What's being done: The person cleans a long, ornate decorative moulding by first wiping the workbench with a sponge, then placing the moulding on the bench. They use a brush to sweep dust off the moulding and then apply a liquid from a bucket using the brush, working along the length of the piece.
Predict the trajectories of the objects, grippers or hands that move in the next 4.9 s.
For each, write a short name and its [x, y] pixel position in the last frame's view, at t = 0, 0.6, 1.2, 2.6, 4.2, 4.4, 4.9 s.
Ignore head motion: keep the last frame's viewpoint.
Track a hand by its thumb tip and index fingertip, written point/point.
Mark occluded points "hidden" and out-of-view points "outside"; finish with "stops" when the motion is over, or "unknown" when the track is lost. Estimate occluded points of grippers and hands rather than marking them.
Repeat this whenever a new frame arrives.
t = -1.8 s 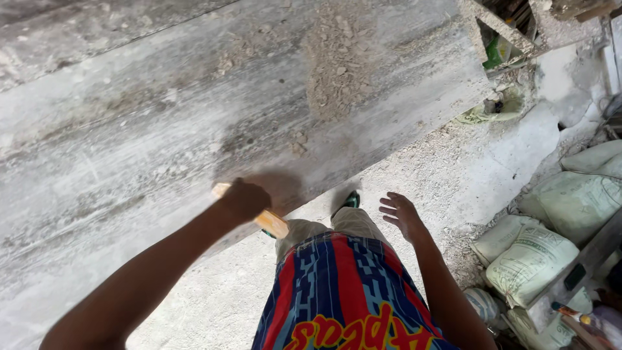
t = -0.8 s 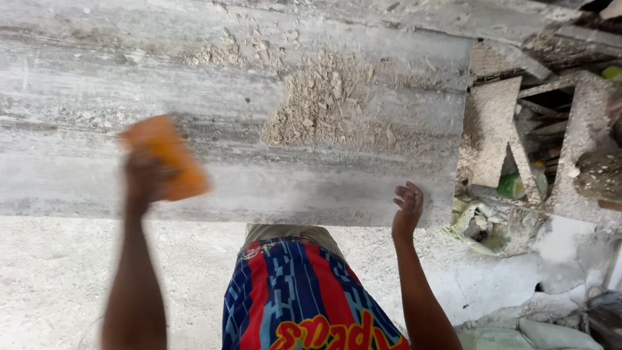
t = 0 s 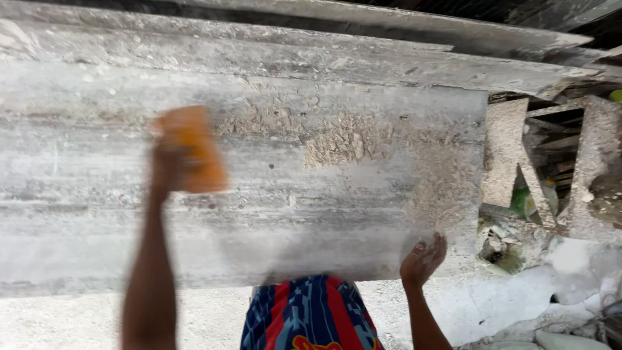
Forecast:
orange plastic scraper: [192, 150] [150, 94] [312, 96] [303, 166] [456, 219] [487, 220] [464, 133]
left hand: [204, 147]/[192, 127] [192, 111]/[175, 98] [326, 113]/[321, 113] [322, 173]/[319, 161] [478, 220]/[478, 201] [498, 240]/[493, 227] [466, 172]/[478, 159]
right hand: [422, 241]/[436, 231] [465, 222]/[484, 220] [458, 227]/[476, 224] [437, 213]/[459, 210] [475, 242]/[471, 233] [481, 242]/[476, 232] [493, 271]/[488, 262]

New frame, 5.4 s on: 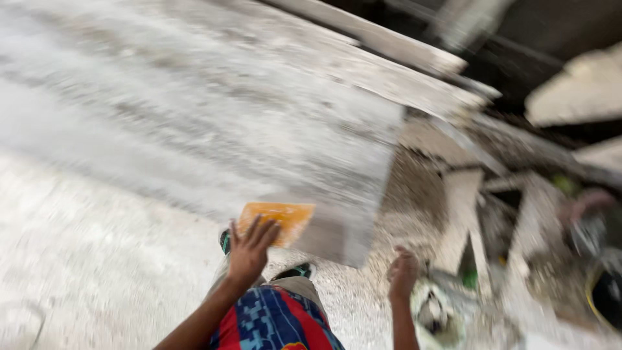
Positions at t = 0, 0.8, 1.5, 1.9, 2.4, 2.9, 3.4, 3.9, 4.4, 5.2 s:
orange plastic scraper: [277, 223] outside outside outside outside outside outside stops
long plain brown cornice mould: [321, 53] [321, 53] [321, 53] [321, 53] [321, 53] [321, 53] [321, 53] [321, 53] outside outside
left hand: [259, 239]/[279, 222] outside outside outside outside outside outside outside outside outside
right hand: [404, 252]/[398, 247] outside outside outside outside outside outside outside outside outside/[26, 108]

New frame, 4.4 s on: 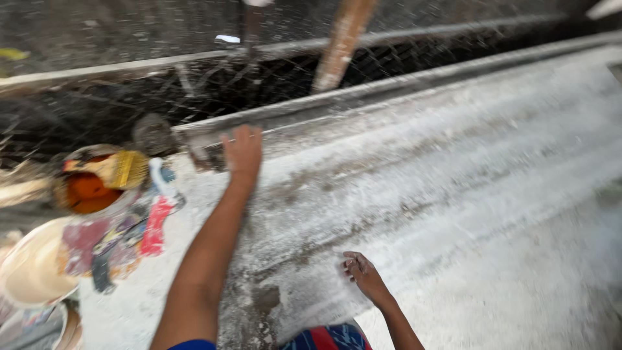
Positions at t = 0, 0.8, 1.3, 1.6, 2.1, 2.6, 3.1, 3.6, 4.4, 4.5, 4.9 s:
long plain brown cornice mould: [418, 97] [451, 204] [429, 243] [430, 252] [442, 246] [422, 248] [422, 251] [432, 250] [418, 251] [425, 246] [471, 234]
left hand: [256, 140]/[254, 125] [313, 325]/[312, 322] [254, 343]/[250, 337] [265, 343]/[262, 335] [293, 339]/[304, 326] [295, 340]/[309, 326] [261, 326]/[245, 319] [232, 328]/[221, 345] [236, 325]/[229, 347] [229, 301]/[224, 324] [274, 126]/[259, 98]
right hand: [348, 260]/[344, 255] [455, 210]/[448, 211] [425, 256]/[419, 255] [429, 263]/[416, 261] [439, 259]/[447, 262] [433, 260]/[450, 257] [430, 254]/[445, 250] [431, 262]/[449, 259] [437, 255]/[455, 252] [444, 247]/[464, 241] [406, 192]/[403, 194]

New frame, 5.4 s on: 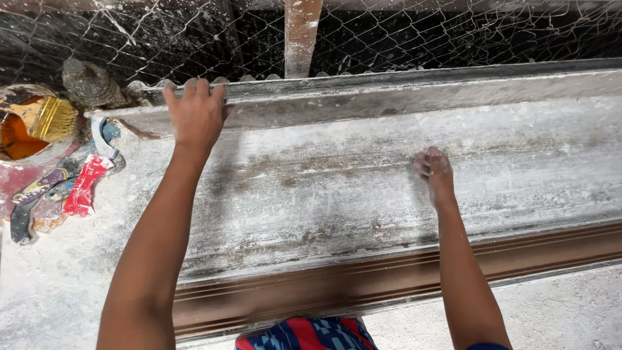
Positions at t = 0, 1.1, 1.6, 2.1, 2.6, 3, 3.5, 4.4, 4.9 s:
long plain brown cornice mould: [418, 272] [418, 272] [418, 272] [418, 272] [418, 272] [418, 272] [422, 285] [427, 299] [476, 256]
long ornate silver floral cornice mould: [389, 95] [395, 183] [426, 201] [420, 199] [434, 198] [425, 198] stops
left hand: [237, 98]/[220, 87] [232, 243]/[231, 236] [225, 268]/[231, 244] [236, 261]/[240, 237] [268, 258]/[270, 232] [163, 216]/[153, 235] [160, 262]/[138, 266] [238, 262]/[204, 238] [318, 283]/[329, 264]
right hand: [432, 147]/[425, 147] [428, 204]/[416, 202] [429, 221]/[419, 220] [431, 218]/[422, 213] [456, 211]/[447, 207] [461, 211]/[450, 211] [445, 267]/[461, 259] [449, 236]/[460, 239] [572, 225]/[571, 229]

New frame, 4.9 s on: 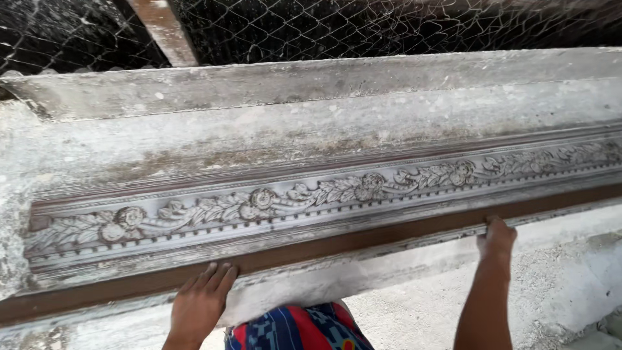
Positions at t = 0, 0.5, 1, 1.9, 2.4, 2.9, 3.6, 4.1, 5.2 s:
long plain brown cornice mould: [360, 248] [359, 102] [335, 78] [153, 89] stops
long ornate silver floral cornice mould: [350, 192] [350, 192] [350, 192] [327, 190] [344, 209] [313, 230] [346, 253] [328, 243] [334, 257]
left hand: [219, 284]/[231, 263] [210, 120]/[215, 115] [222, 89]/[215, 80] [73, 214]/[44, 212] [78, 206]/[58, 221] [64, 241]/[49, 259] [102, 295]/[89, 304] [107, 286]/[100, 298] outside
right hand: [484, 213]/[486, 217] [505, 84]/[521, 88] [465, 65]/[471, 67] [371, 228]/[370, 223] [343, 230]/[339, 230] [308, 275]/[309, 266] [326, 281]/[353, 280] [304, 261]/[342, 271] [98, 251]/[110, 228]

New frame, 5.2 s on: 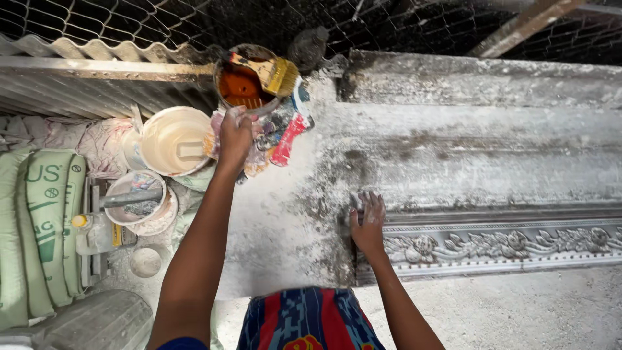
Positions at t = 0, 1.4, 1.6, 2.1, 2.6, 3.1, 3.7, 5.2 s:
wide wooden paintbrush: [268, 73] [245, 65] [248, 83] [243, 55] [222, 53] [398, 190] outside outside
left hand: [247, 114]/[245, 105] [255, 73]/[253, 62] [256, 76]/[254, 65] [253, 70]/[251, 58] [228, 61]/[224, 51] [417, 227]/[435, 212] outside outside
right hand: [352, 210]/[363, 193] [334, 195]/[332, 190] [339, 203]/[337, 198] [337, 199]/[336, 189] [340, 200]/[338, 189] [437, 284]/[433, 273] [562, 339]/[556, 326] outside

